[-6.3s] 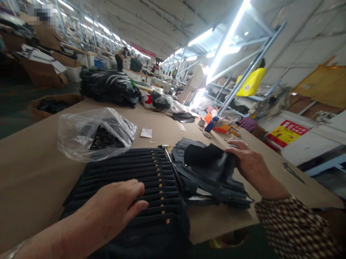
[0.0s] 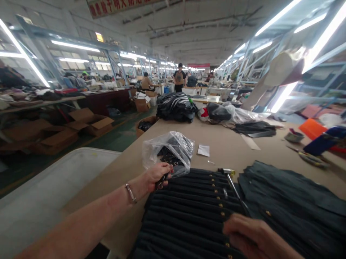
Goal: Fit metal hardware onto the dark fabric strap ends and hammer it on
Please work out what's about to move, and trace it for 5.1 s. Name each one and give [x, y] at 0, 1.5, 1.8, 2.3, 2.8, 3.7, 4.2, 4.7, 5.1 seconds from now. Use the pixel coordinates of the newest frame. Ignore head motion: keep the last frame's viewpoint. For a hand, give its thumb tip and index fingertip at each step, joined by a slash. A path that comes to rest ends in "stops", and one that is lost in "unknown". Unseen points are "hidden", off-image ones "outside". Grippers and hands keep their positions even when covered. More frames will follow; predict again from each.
bunch of dark straps with metal clasps: [162, 180] [196, 169] [195, 170] [194, 170] [191, 168] [199, 171] [201, 171] [197, 174] [198, 176]
left hand: [176, 164]/[172, 171] [209, 167]/[206, 167] [208, 168]/[205, 167] [207, 167]/[204, 166] [204, 163]/[201, 165] [211, 159]/[207, 165] [212, 164]/[211, 169] [209, 171]/[207, 172] [208, 173]/[207, 174]
right hand: [226, 237]/[223, 242] [213, 171]/[208, 172] [214, 173]/[207, 173] [214, 173]/[207, 175] [211, 171]/[207, 172] [205, 166]/[205, 164] [212, 165]/[215, 164] [214, 173]/[212, 175] [215, 175]/[213, 176]

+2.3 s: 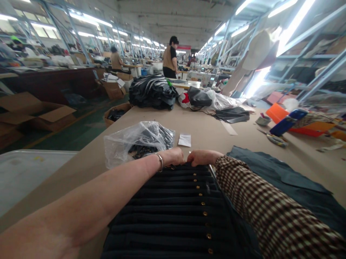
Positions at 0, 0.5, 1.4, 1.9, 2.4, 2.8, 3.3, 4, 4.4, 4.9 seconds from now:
bunch of dark straps with metal clasps: [174, 165] [170, 165] [179, 168] [180, 169] [177, 172] [178, 173] [175, 173] [179, 169] [180, 170] [180, 178]
left hand: [188, 161]/[185, 160] [185, 157]/[181, 159] [192, 152]/[188, 160] [194, 159]/[193, 164] [190, 166]/[188, 168] [189, 168]/[188, 170] [190, 159]/[186, 160] [191, 156]/[192, 159] [193, 161]/[190, 166] [193, 173]/[191, 176]
right hand: [195, 167]/[188, 169] [193, 165]/[188, 166] [185, 162]/[186, 158] [194, 160]/[197, 158] [195, 167]/[193, 168] [197, 169]/[194, 170] [197, 168]/[194, 170] [185, 170]/[183, 166] [196, 166]/[196, 165] [198, 173]/[194, 173]

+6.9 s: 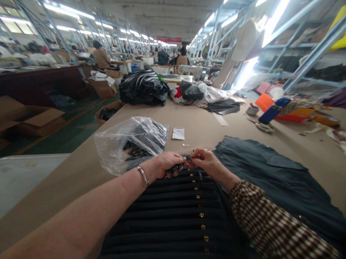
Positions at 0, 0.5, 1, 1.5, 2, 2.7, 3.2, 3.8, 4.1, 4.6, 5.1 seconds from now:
bunch of dark straps with metal clasps: [174, 170] [174, 172] [173, 172] [168, 169] [170, 171] [174, 174] [175, 177] [171, 175] [174, 175] [175, 180] [179, 182]
left hand: [188, 160]/[185, 165] [186, 168]/[184, 169] [184, 169]/[183, 171] [179, 165]/[178, 167] unknown
right hand: [190, 161]/[193, 159] [193, 168]/[188, 168] [194, 168]/[190, 170] [184, 165]/[181, 168] [175, 171]/[172, 173] [191, 169]/[189, 170] [196, 174]/[192, 175] [190, 167]/[188, 169] [181, 168]/[182, 169] [192, 169]/[194, 171] [197, 173]/[199, 173]

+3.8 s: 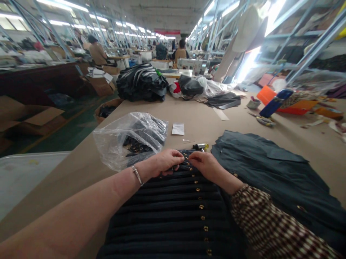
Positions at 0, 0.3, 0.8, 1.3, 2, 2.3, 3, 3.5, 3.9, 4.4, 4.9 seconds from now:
bunch of dark straps with metal clasps: [171, 170] [173, 169] [175, 174] [179, 176] [179, 177] [179, 178] [178, 181] [178, 183] [180, 188] stops
left hand: [185, 160]/[185, 162] [192, 154]/[189, 163] [192, 167]/[186, 170] [193, 167]/[190, 170] [190, 173]/[186, 176] [189, 171]/[188, 176] [187, 171]/[185, 174] [189, 175]/[184, 183] [191, 182]/[188, 187] stops
right hand: [190, 161]/[188, 163] [180, 162]/[182, 163] [191, 163]/[193, 165] [196, 166]/[198, 166] [198, 173]/[194, 174] [199, 173]/[194, 173] [199, 174]/[195, 175] [189, 171]/[188, 172] [196, 180]/[196, 181] [201, 180]/[197, 182] [201, 181]/[198, 183]

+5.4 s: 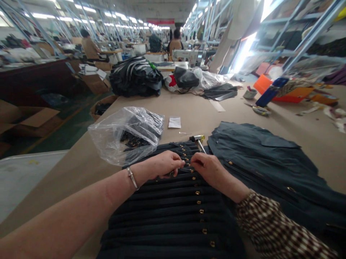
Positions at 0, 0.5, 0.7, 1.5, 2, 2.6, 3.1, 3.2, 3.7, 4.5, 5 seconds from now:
bunch of dark straps with metal clasps: [171, 173] [173, 174] [173, 177] [178, 182] [177, 183] [176, 184] [173, 180] [174, 182] [178, 197] [180, 190] [180, 192]
left hand: [184, 164]/[181, 170] [187, 156]/[186, 166] [192, 163]/[187, 171] [187, 176]/[184, 180] [187, 176]/[185, 181] [185, 175]/[183, 180] [187, 157]/[187, 170] [186, 155]/[186, 170] [187, 162]/[190, 179] [191, 183]/[189, 185] [190, 183]/[189, 189]
right hand: [192, 164]/[191, 167] [179, 176]/[175, 178] [190, 170]/[188, 175] [200, 176]/[193, 177] [200, 176]/[194, 178] [199, 175]/[195, 177] [181, 176]/[182, 176] [179, 179]/[182, 178] [183, 186]/[176, 187] [199, 182]/[195, 182] [203, 184]/[198, 186]

